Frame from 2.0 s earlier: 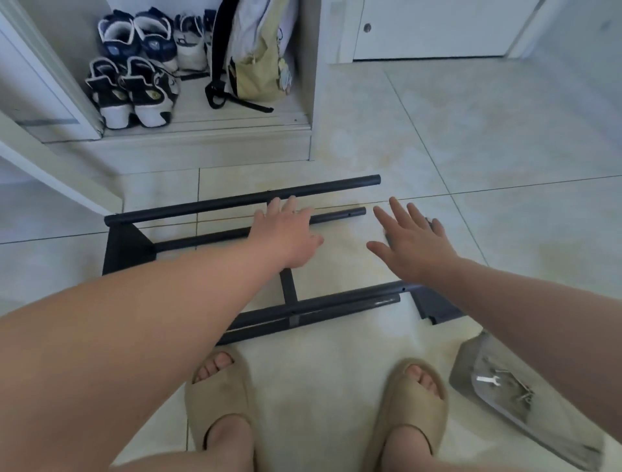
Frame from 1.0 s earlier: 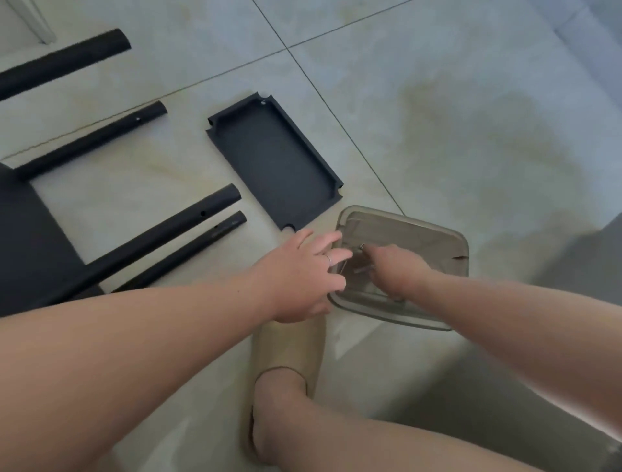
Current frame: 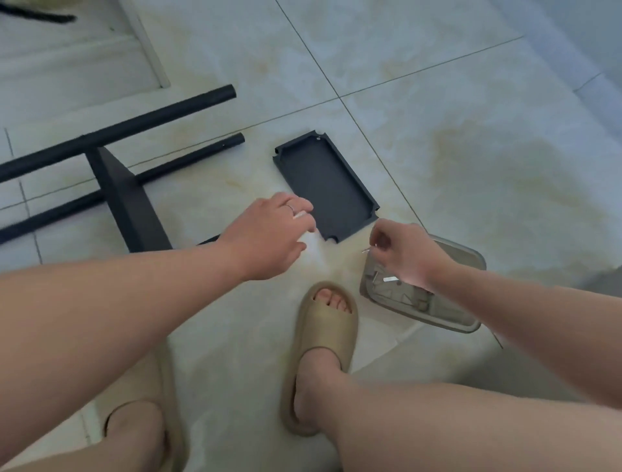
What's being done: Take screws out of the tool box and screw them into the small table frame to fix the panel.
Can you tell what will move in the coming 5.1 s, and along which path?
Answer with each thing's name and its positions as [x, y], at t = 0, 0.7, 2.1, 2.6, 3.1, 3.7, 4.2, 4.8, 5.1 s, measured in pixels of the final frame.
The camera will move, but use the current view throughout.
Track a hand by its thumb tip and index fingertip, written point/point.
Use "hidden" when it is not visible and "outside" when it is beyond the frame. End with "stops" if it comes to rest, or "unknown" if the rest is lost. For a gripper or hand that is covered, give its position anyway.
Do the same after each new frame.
silver screw: [368, 249] [148, 274] [141, 288] [137, 288] [138, 288] [148, 285] stops
left hand: [305, 239]/[312, 223] [106, 221]/[111, 233] [144, 255]/[146, 278] stops
right hand: [376, 248]/[376, 249] [155, 279]/[159, 276] [146, 289]/[154, 290] [142, 290]/[149, 291] [142, 290]/[148, 290] [158, 290]/[157, 289] [159, 287]/[151, 293] stops

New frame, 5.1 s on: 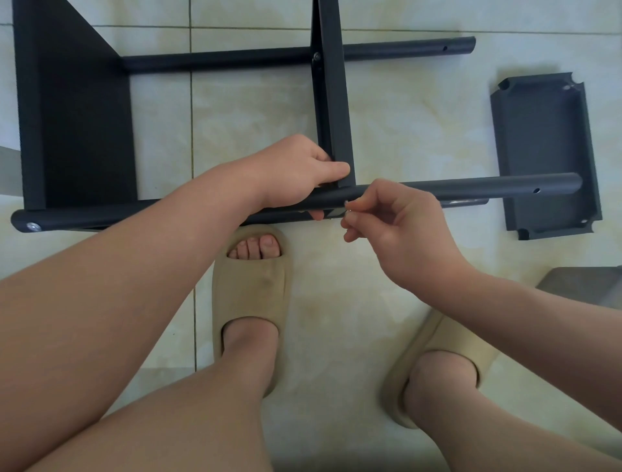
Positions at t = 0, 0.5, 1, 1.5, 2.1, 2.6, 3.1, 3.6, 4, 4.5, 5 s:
right hand: [354, 217]/[357, 221] [354, 218]/[361, 219] [357, 217]/[358, 221] [358, 214]/[354, 220] [359, 216]/[356, 219] [358, 213]/[356, 219] [364, 210]/[349, 215] [354, 213]/[344, 219] [359, 217]/[353, 221] stops

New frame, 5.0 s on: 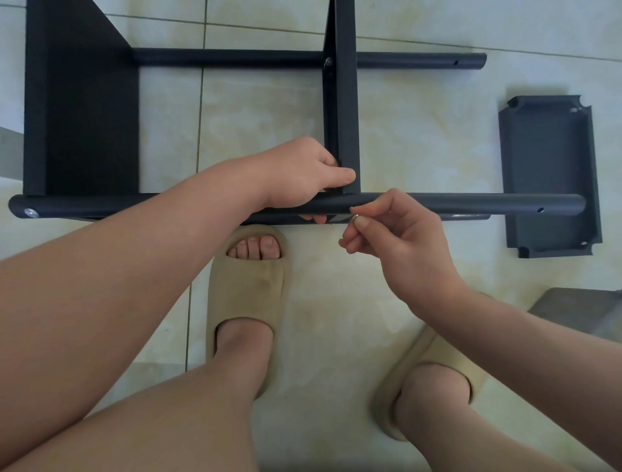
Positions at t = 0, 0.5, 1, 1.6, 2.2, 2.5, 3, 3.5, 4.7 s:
right hand: [362, 222]/[358, 224] [364, 221]/[357, 225] [362, 221]/[356, 224] [368, 220]/[356, 225] [361, 220]/[358, 226] [365, 222]/[357, 230] [364, 221]/[359, 228] [360, 221]/[356, 223] [355, 208]/[357, 211]

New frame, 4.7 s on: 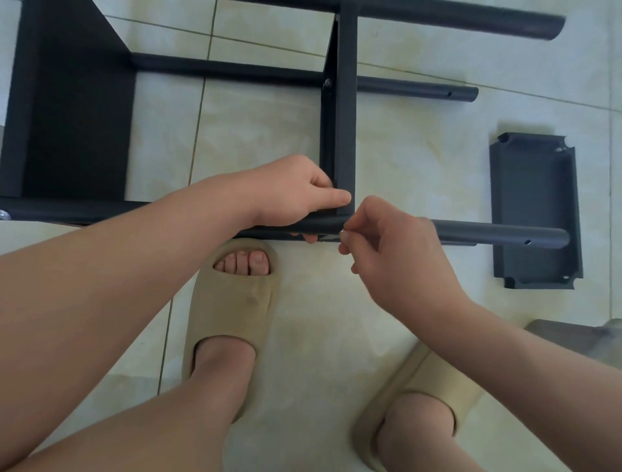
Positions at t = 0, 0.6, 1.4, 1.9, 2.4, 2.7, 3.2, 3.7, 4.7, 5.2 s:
small metal nut: hidden hidden [564, 349] [608, 351] outside outside hidden hidden hidden hidden
left hand: [351, 192]/[333, 219] [405, 156]/[382, 148] [559, 404]/[549, 385] [551, 397]/[549, 393] [609, 415]/[612, 386] outside/[601, 321] [413, 193]/[450, 204] [310, 160]/[318, 156] [326, 200]/[327, 211] [319, 206]/[330, 203]
right hand: [350, 231]/[352, 234] [470, 293]/[464, 244] [584, 388]/[578, 375] [552, 350]/[547, 344] [595, 363]/[592, 361] outside [528, 194]/[505, 181] [340, 233]/[350, 165] [323, 221]/[337, 127] [322, 221]/[336, 127]

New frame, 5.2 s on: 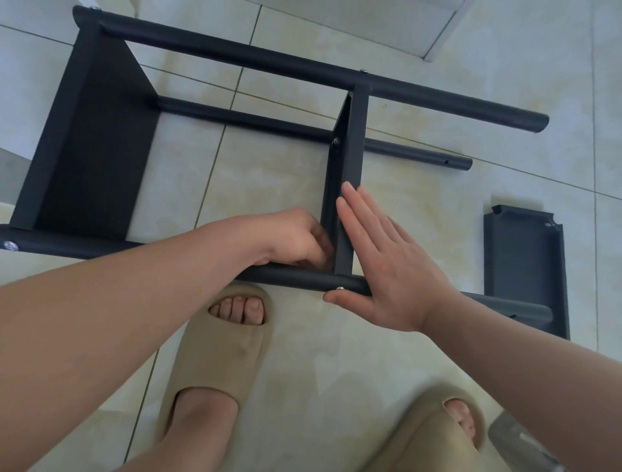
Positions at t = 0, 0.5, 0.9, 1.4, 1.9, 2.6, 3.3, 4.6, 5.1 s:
left hand: [320, 265]/[331, 265] [324, 266]/[325, 272] [330, 270]/[332, 272] [326, 268]/[333, 270] [326, 269]/[335, 272] [326, 269]/[336, 274] [332, 269]/[334, 275] stops

